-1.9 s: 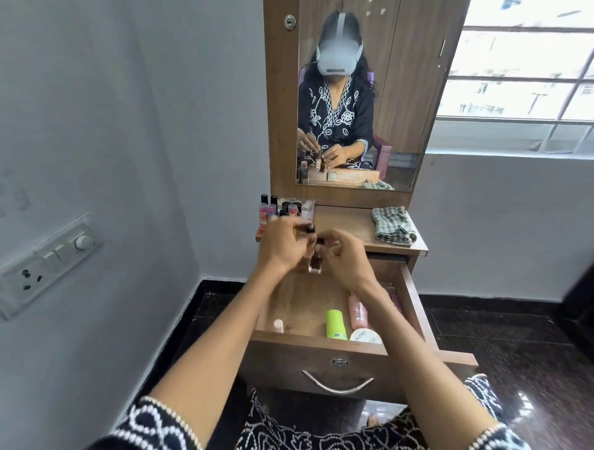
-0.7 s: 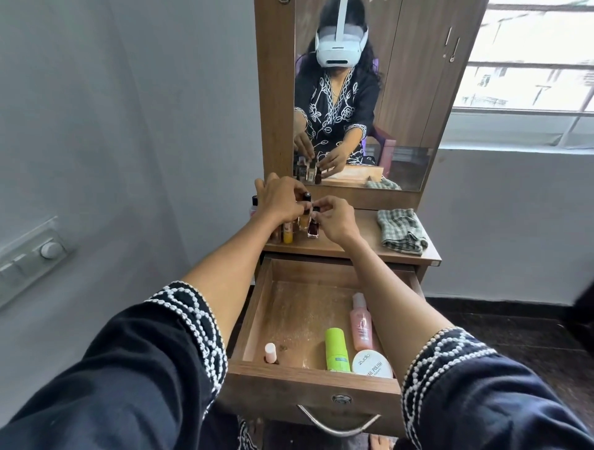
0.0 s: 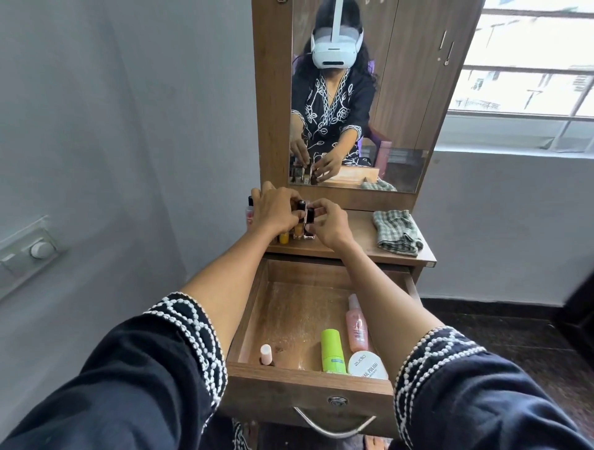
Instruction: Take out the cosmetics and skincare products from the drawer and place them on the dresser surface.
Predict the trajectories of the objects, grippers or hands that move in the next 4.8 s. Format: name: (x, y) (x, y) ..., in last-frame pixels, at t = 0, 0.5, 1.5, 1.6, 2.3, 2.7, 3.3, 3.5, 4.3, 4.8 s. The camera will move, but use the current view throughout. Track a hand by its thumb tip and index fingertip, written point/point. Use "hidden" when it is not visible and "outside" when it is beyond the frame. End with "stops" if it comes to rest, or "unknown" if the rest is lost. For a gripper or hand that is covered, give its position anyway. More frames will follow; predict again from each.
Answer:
dark nail polish with white cap: (266, 356) (266, 356) (266, 356) (266, 356) (276, 333) (305, 241) (304, 232) stops
left hand: (305, 211)/(301, 198) (296, 188)/(288, 171) (271, 353)/(275, 321) (270, 353)/(269, 326) (275, 324)/(278, 322) (298, 247)/(297, 229) (296, 236)/(298, 225) (296, 237)/(295, 226) (311, 269)/(295, 246) (343, 348)/(327, 302)
right hand: (310, 228)/(308, 210) (319, 222)/(323, 203) (279, 350)/(275, 326) (273, 356)/(270, 331) (281, 336)/(279, 336) (308, 237)/(305, 234) (307, 236)/(306, 227) (307, 236)/(307, 226) (331, 263)/(340, 242) (346, 359)/(357, 317)

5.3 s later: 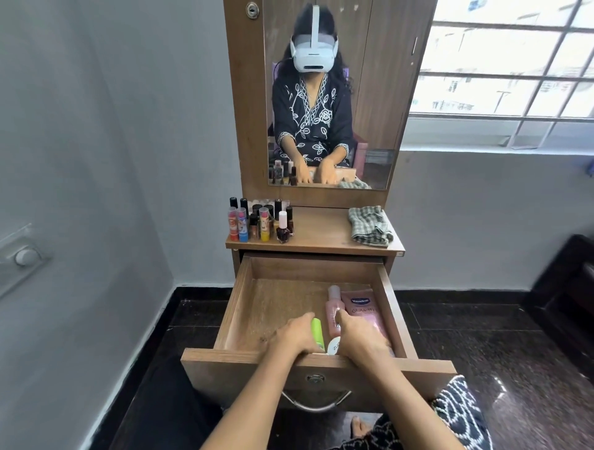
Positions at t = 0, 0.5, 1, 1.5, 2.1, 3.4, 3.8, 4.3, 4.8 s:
lime green bottle: (317, 334) (316, 333) (311, 320) (312, 269) (306, 161) (305, 183) (302, 192) stops
round white jar: (335, 347) (334, 345) (334, 332) (341, 289) (336, 220) (321, 210) stops
left hand: (322, 348)/(312, 312) (320, 351)/(308, 316) (332, 338)/(308, 302) (325, 286)/(307, 246) (312, 184)/(308, 146) (305, 192)/(315, 164) (347, 200)/(329, 156) (336, 318)/(322, 281) (337, 331)/(332, 308)
right hand: (348, 334)/(343, 315) (342, 335)/(345, 321) (325, 338)/(338, 312) (324, 295)/(338, 278) (323, 221)/(332, 213) (326, 209)/(320, 199) (346, 209)/(346, 194) (337, 304)/(336, 294) (337, 310)/(338, 305)

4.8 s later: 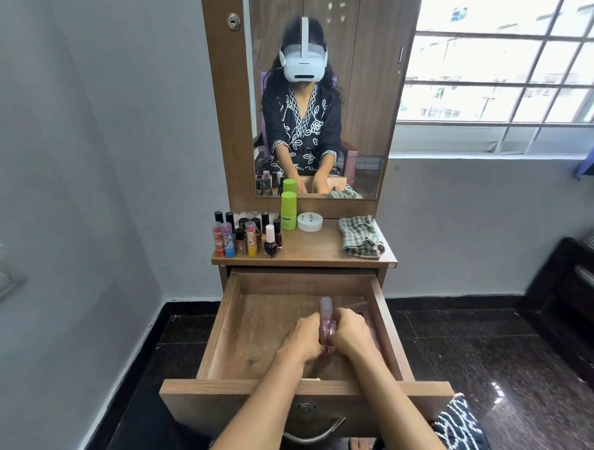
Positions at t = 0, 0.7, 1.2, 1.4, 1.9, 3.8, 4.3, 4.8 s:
small pink bottle: (327, 322) (326, 320) (320, 300) (315, 267) (309, 222) (296, 225) stops
left hand: (329, 349)/(324, 324) (329, 347)/(323, 323) (314, 331)/(314, 290) (310, 298)/(307, 256) (304, 251)/(300, 222) (286, 248)/(288, 233) unknown
right hand: (329, 327)/(331, 321) (322, 348)/(333, 324) (311, 332)/(324, 300) (307, 298)/(319, 271) (304, 251)/(316, 223) (293, 251)/(300, 232) (297, 254)/(300, 239) (295, 249)/(298, 239)

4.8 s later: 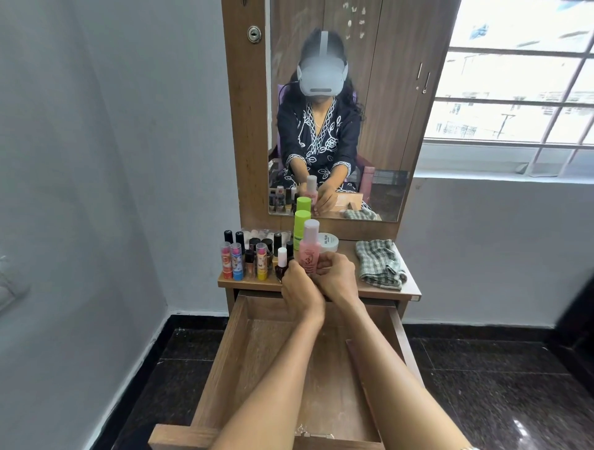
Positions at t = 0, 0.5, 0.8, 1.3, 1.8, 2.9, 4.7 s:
pink Vaseline lotion tube: (357, 371) (357, 371) (357, 371) (382, 388) (376, 385) (365, 344) (335, 232)
left hand: (294, 268)/(310, 271) (299, 276)/(305, 271) (329, 293)/(317, 275) (368, 376)/(348, 349) (378, 402)/(364, 388) (361, 373)/(347, 341) (326, 265)/(323, 251)
right hand: (308, 275)/(312, 263) (311, 273)/(321, 258) (354, 295)/(366, 274) (377, 376)/(380, 362) (386, 386)/(384, 377) (358, 374)/(366, 343) (345, 260)/(347, 236)

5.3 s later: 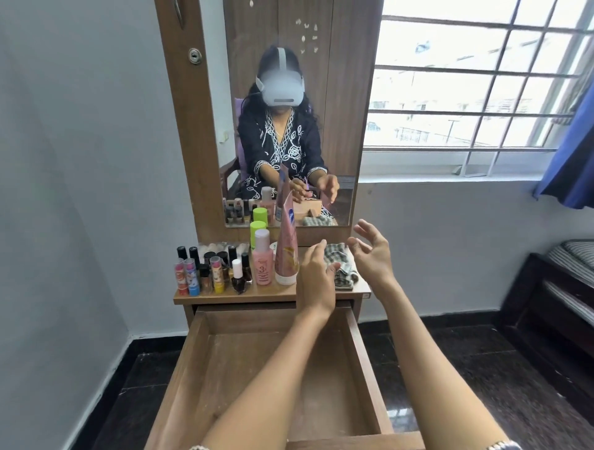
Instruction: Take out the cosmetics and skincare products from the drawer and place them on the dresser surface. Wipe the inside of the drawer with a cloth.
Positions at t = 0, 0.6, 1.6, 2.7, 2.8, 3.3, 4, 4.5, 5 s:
green checkered cloth: (342, 265) (335, 263) (330, 320) (221, 358) (223, 353) (209, 338) (239, 383) (226, 360) (228, 375)
left hand: (334, 260)/(321, 235) (328, 283)/(325, 250) (342, 328)/(332, 298) (200, 329)/(226, 342) (190, 324)/(217, 342) (190, 354)/(181, 329) (187, 363)/(185, 333) stops
right hand: (349, 238)/(357, 221) (339, 261)/(346, 267) (337, 311)/(323, 324) (217, 339)/(221, 344) (223, 342)/(227, 339) (214, 337)/(216, 336) (234, 365)/(233, 351) (221, 360)/(216, 334) (219, 358)/(215, 335)

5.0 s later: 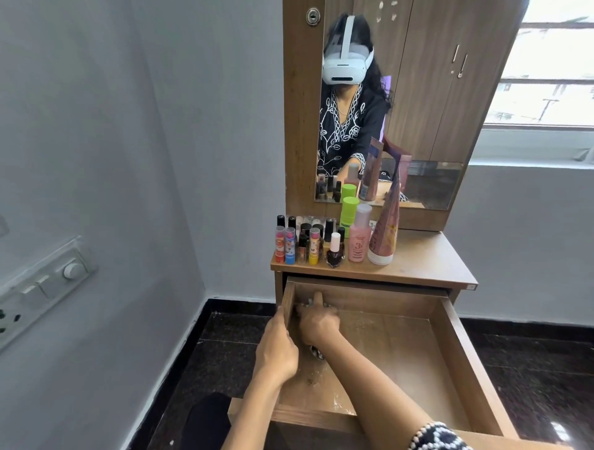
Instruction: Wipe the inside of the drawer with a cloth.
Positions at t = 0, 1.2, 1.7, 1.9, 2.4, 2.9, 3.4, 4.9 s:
green checkered cloth: (315, 343) (322, 352) (317, 345) (317, 349) (321, 365) (318, 353) (340, 376) (333, 367)
right hand: (307, 326)/(301, 304) (314, 335)/(299, 314) (306, 322)/(300, 305) (307, 324)/(303, 304) (313, 345)/(299, 325) (307, 329)/(298, 310) (326, 357)/(293, 339) (315, 353)/(291, 359)

